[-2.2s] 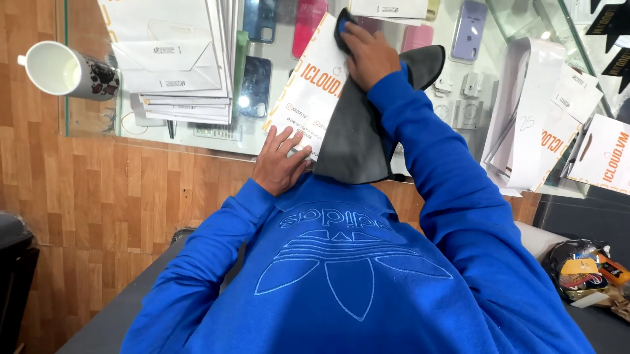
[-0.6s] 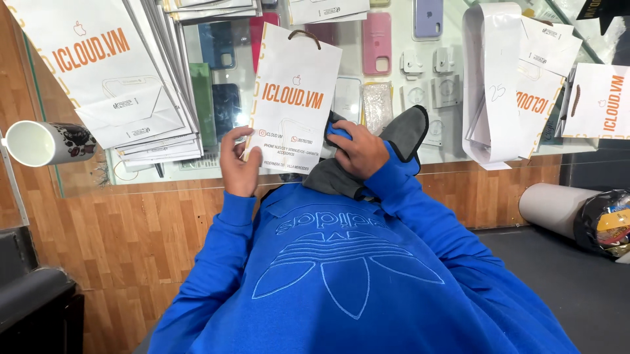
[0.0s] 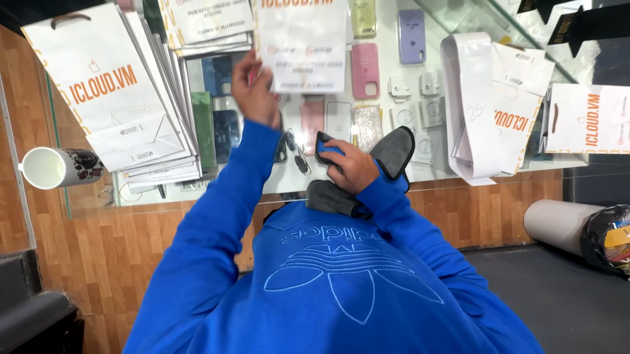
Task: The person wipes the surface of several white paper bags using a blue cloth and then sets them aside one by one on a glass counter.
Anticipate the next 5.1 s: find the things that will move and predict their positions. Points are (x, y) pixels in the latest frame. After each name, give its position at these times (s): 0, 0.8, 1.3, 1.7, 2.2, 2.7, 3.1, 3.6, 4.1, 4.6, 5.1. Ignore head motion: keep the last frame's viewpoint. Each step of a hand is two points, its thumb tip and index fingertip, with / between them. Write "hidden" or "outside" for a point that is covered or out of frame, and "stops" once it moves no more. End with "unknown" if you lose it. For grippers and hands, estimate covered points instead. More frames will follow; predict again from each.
blue and grey cloth: (369, 169) (377, 168) (377, 161) (393, 152) (402, 146) (394, 146) (394, 146) (394, 146) (394, 146) (373, 156) (338, 178)
white paper bag with orange logo: (300, 25) (317, 6) stops
white paper bag with orange logo: (515, 110) (515, 110) (515, 110) (515, 110) (515, 110) (505, 116) (524, 117) (589, 112) (322, 161) (278, 143) (284, 141)
left hand: (272, 68)/(262, 58) (310, 68)/(299, 49) (342, 160)/(339, 149) (358, 178)/(361, 164) (383, 161)/(384, 149) (350, 169)/(350, 158) (348, 173)/(348, 164) (330, 162)/(331, 159) (253, 170)/(253, 161) (246, 190)/(245, 188) (277, 210)/(275, 203)
right hand: (330, 167)/(321, 156) (335, 166)/(325, 158) (368, 115)/(362, 103) (409, 121)/(416, 103) (524, 181)/(528, 180) (513, 174)/(521, 176) (560, 171)/(569, 166) outside (374, 117)/(370, 111) (364, 107)/(365, 91) (297, 200)/(284, 196)

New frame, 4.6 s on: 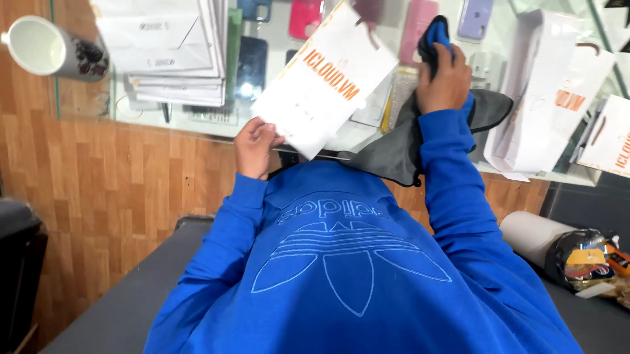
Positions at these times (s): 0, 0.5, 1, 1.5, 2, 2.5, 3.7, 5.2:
blue and grey cloth: (423, 123) (384, 136) (380, 136) (360, 125) (352, 122) (359, 118) (396, 123) (40, 227)
white paper bag with orange logo: (327, 81) (335, 79) (340, 78) (333, 76) (338, 70) (317, 79) (348, 83) (52, 123)
left hand: (280, 125)/(277, 123) (308, 155)/(308, 147) (314, 163)/(311, 150) (315, 164)/(314, 148) (315, 161)/(315, 151) (316, 155)/(310, 153) (319, 156)/(311, 151) (30, 193)/(52, 187)
right hand: (432, 64)/(441, 45) (334, 149)/(322, 141) (322, 150)/(310, 141) (307, 128)/(293, 118) (316, 91)/(296, 79) (341, 41)/(337, 20) (391, 80)/(385, 62) (11, 253)/(4, 250)

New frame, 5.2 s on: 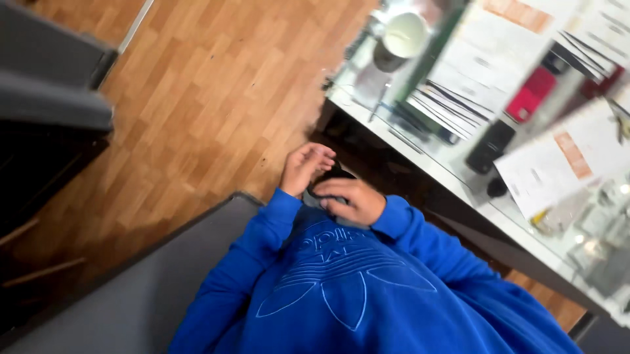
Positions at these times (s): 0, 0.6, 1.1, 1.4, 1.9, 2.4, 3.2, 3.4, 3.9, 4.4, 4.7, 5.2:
blue and grey cloth: (333, 187) (148, 6) outside outside outside outside outside outside outside outside outside outside
left hand: (314, 150)/(324, 152) (161, 56)/(154, 61) outside outside outside outside outside outside outside outside outside outside
right hand: (319, 200)/(310, 194) outside/(118, 2) outside outside outside outside outside outside outside outside outside outside

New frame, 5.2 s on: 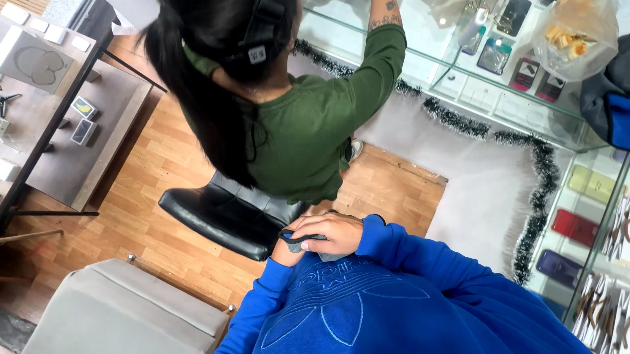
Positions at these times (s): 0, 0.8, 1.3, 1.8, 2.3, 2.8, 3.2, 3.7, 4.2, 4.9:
blue and grey cloth: (305, 242) outside outside outside outside outside outside outside outside outside
left hand: (293, 268)/(297, 252) outside outside outside outside outside outside outside outside outside
right hand: (301, 245)/(289, 238) outside outside outside outside outside outside outside outside outside

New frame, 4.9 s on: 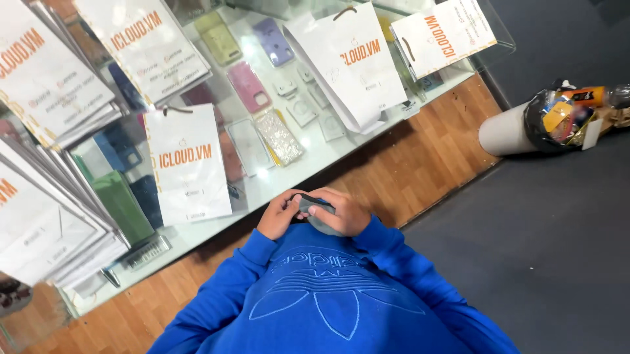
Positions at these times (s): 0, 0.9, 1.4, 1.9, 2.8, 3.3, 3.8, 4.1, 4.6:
blue and grey cloth: (315, 211) (321, 168) (329, 174) (325, 177) (295, 190) (222, 230) (287, 174) (302, 160) (312, 164)
white paper bag with orange logo: (356, 61) (356, 61) (365, 61) (366, 61) (318, 69) (274, 128) (255, 127) (255, 127) (264, 127)
left hand: (301, 196)/(310, 195) (338, 189)/(335, 173) (334, 179)/(333, 173) (331, 178)/(326, 175) (295, 213)/(292, 197) (211, 262)/(242, 223) (309, 184)/(319, 185) (312, 187)/(309, 175) (282, 181)/(276, 169)
right hand: (309, 211)/(305, 199) (352, 150)/(344, 136) (392, 99)/(412, 76) (390, 93)/(404, 84) (363, 98)/(368, 89) (313, 140)/(320, 132) (293, 191)/(282, 149) (306, 156)/(302, 136) (310, 145)/(302, 132)

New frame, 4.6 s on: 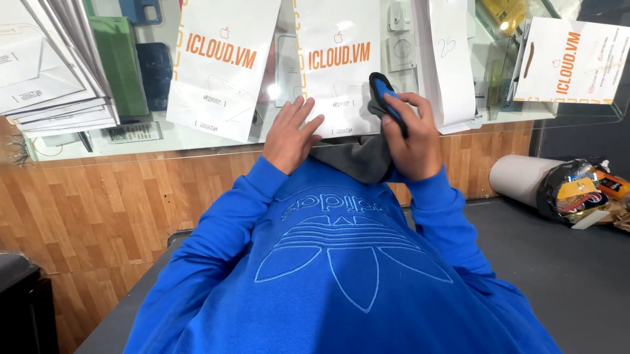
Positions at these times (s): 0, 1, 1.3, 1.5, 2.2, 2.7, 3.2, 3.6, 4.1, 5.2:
blue and grey cloth: (372, 138) (348, 136) (368, 128) (340, 121) (350, 132) (352, 129) (347, 117) (365, 111) (359, 112) (358, 106)
white paper bag with orange logo: (338, 61) (343, 55) (336, 59) (342, 58) (344, 66) (323, 77) (322, 76) (323, 78) stops
left hand: (320, 131)/(320, 115) (316, 134)/(311, 89) (319, 136)/(318, 102) (320, 136)/(318, 102) (308, 137)/(315, 115) (331, 141)/(334, 123) (329, 151)/(332, 129) (322, 152)/(334, 133) stops
right hand: (382, 116)/(382, 95) (326, 139)/(312, 120) (374, 124)/(369, 107) (328, 135)/(318, 117) (356, 126)/(350, 115) (351, 135)/(345, 120) (340, 123)/(332, 109) (346, 99)/(335, 84) (328, 98)/(314, 85) (330, 75)/(318, 54)

